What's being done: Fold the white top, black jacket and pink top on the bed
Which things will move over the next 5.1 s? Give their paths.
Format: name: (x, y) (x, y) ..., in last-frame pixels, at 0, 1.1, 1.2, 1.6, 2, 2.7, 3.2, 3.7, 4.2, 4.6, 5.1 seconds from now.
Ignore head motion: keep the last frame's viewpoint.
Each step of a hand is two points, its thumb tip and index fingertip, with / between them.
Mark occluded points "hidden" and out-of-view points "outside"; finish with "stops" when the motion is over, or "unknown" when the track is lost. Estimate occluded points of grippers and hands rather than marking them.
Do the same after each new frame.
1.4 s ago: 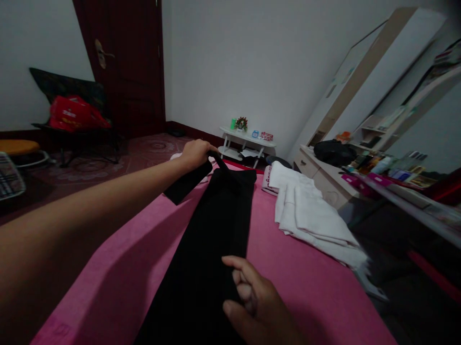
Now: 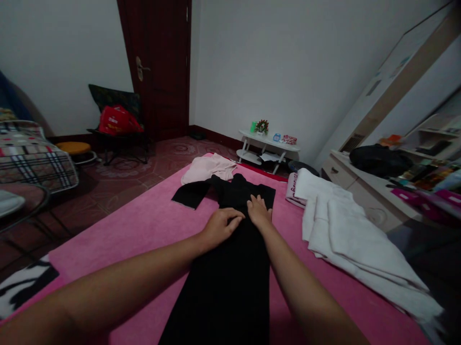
black long-sleeved top: (234, 251) (242, 278) (244, 242) (243, 232) (242, 235) (236, 264) (256, 230) (254, 230) (232, 271) (230, 266) (235, 262)
left hand: (239, 219)/(246, 219) (242, 254)/(243, 256) (230, 296)/(226, 298) (245, 322)/(267, 267) (265, 289)/(278, 293) (261, 251)/(264, 228) (258, 239)/(257, 215) (257, 239)/(256, 216) (242, 239)/(251, 227) (192, 266)/(224, 272) (180, 315)/(217, 307)

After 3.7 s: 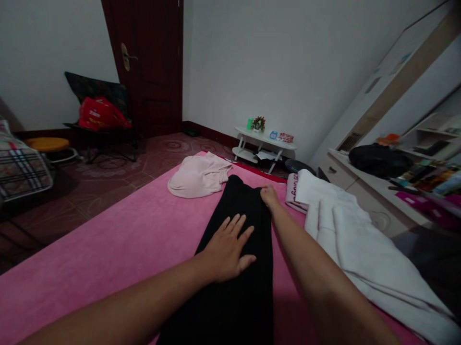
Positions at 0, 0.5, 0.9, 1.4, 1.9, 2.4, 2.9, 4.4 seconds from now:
black long-sleeved top: (252, 247) (226, 302) (222, 307) (228, 313) (258, 250) (248, 231) (256, 211) (255, 223)
left hand: (256, 259)/(255, 228) (238, 261)/(249, 244) (170, 310)/(213, 320) outside (220, 232)/(224, 233) (232, 200)/(232, 201) (249, 169)/(237, 154) (260, 216)/(261, 202)

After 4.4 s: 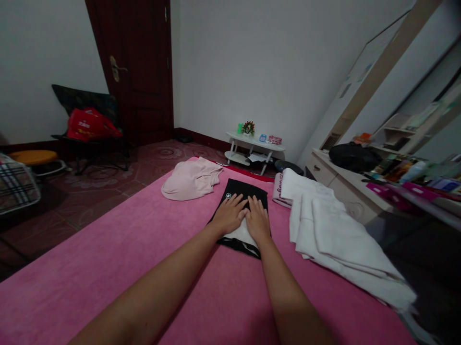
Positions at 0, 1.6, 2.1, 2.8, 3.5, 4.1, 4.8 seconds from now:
black long-sleeved top: (243, 218) (267, 204) (339, 215) (341, 217) (354, 226) stops
left hand: (247, 211)/(248, 199) (261, 218)/(267, 219) (231, 202)/(233, 201) unknown
right hand: (248, 210)/(249, 197) (268, 212)/(270, 196) (379, 239)/(353, 211) (351, 192)/(352, 186) (315, 208)/(320, 200) (261, 220)/(264, 203) (248, 220)/(244, 215)

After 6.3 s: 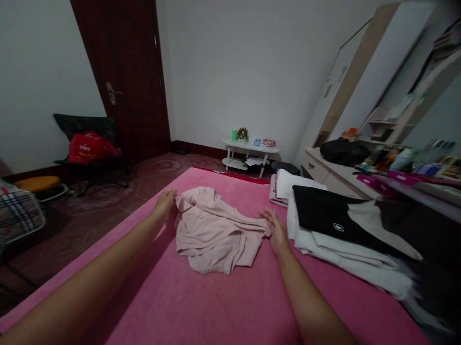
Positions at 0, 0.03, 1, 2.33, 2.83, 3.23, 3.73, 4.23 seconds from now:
pink short-sleeved top: (218, 231) (218, 231) (232, 247) (232, 261) (222, 268) (222, 268) (222, 268) (222, 260)
left hand: (185, 185)/(188, 185) (182, 186)/(184, 185) (190, 232)/(197, 232) (179, 317)/(173, 314) (225, 230)/(235, 226) (227, 241)/(233, 224) (213, 225)/(210, 213) (207, 207)/(200, 195)
right hand: (274, 210)/(265, 208) (272, 210)/(264, 208) (274, 219)/(271, 213) (262, 225)/(261, 220) (248, 221)/(243, 213) (230, 238)/(229, 219) (239, 228)/(246, 217) (263, 214)/(273, 206)

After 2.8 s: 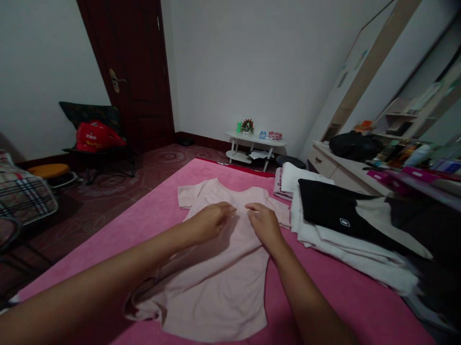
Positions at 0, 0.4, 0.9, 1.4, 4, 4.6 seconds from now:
pink short-sleeved top: (223, 259) (223, 259) (223, 259) (224, 249) (222, 264) (220, 261)
left hand: (227, 221)/(237, 217) (229, 231)/(235, 215) (215, 215)/(212, 204) (209, 198)/(203, 187) (174, 265)/(183, 259) (234, 255)/(243, 232)
right hand: (251, 213)/(245, 205) (232, 229)/(231, 211) (241, 220)/(248, 209) (266, 207)/(277, 199) (289, 293)/(284, 301) (236, 250)/(234, 222)

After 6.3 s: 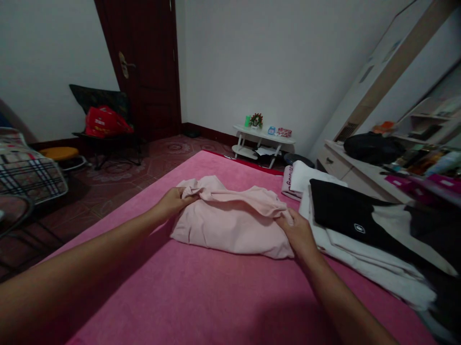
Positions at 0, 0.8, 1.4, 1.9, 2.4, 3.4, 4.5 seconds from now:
pink short-sleeved top: (232, 220) (232, 220) (231, 218) (228, 216) (229, 218) (238, 207) (234, 209)
left hand: (201, 197)/(197, 201) (227, 212)/(229, 201) (190, 200)/(194, 195) (191, 227)/(182, 225) (182, 207)/(180, 205) (200, 170)/(197, 170) (235, 205)/(233, 198)
right hand: (276, 217)/(276, 212) (244, 217)/(244, 205) (269, 218)/(274, 209) (254, 221)/(252, 213) (271, 217)/(269, 208) (284, 192)/(286, 186) (246, 202)/(247, 199)

